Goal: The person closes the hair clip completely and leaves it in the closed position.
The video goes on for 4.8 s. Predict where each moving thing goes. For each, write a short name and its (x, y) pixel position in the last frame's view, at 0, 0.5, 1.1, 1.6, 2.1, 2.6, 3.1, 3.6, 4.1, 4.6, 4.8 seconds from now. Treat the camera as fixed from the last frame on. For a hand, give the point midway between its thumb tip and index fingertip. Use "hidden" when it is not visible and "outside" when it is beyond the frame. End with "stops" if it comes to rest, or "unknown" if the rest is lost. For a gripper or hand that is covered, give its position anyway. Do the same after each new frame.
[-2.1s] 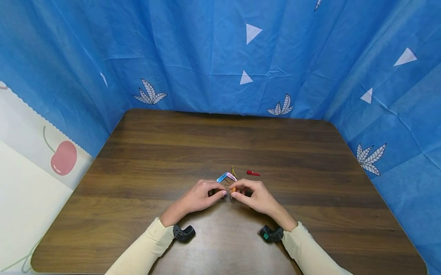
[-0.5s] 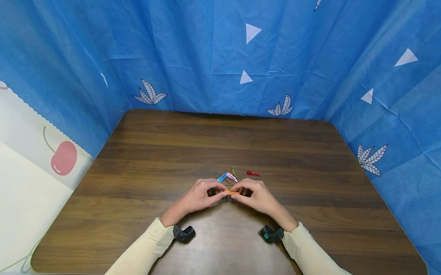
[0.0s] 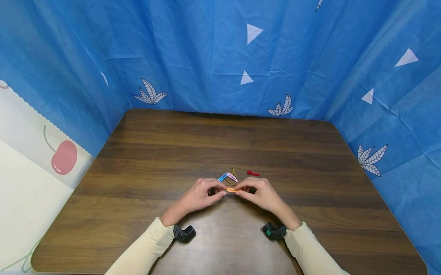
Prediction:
orange hair clip: (233, 190) (241, 182) (250, 178) (253, 177) (252, 178) (252, 177) hidden hidden hidden hidden hidden
right hand: (235, 194) (244, 187) (252, 182) (255, 181) (255, 180) (253, 180) (243, 184) (238, 187) stops

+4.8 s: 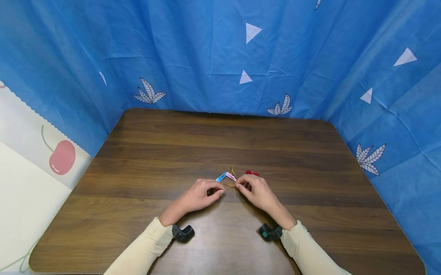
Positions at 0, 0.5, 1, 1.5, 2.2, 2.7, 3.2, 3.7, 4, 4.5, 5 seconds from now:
right hand: (236, 187) (234, 189) (233, 191) (228, 194) (226, 197) (228, 193) stops

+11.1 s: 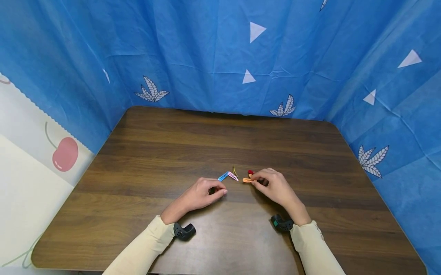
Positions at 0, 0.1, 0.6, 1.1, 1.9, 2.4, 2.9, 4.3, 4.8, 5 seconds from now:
left hand: (226, 195) (225, 195) (225, 195) (225, 195) (221, 185) (219, 183) (222, 186) (223, 189) stops
right hand: (251, 183) (252, 183) (255, 184) (256, 184) (250, 185) (241, 184) (237, 182) (240, 180) (238, 185) (237, 187)

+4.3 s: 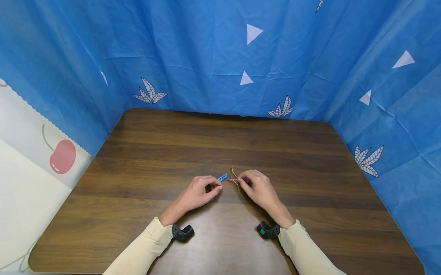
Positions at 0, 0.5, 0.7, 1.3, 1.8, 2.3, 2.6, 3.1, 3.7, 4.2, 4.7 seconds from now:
pink hair clip: (233, 180) (231, 184) (230, 186) (229, 193) stops
left hand: (221, 190) (223, 190) (223, 190) (223, 194) (224, 196) (224, 197) stops
right hand: (238, 181) (236, 186) (235, 187) (234, 195) (232, 196) stops

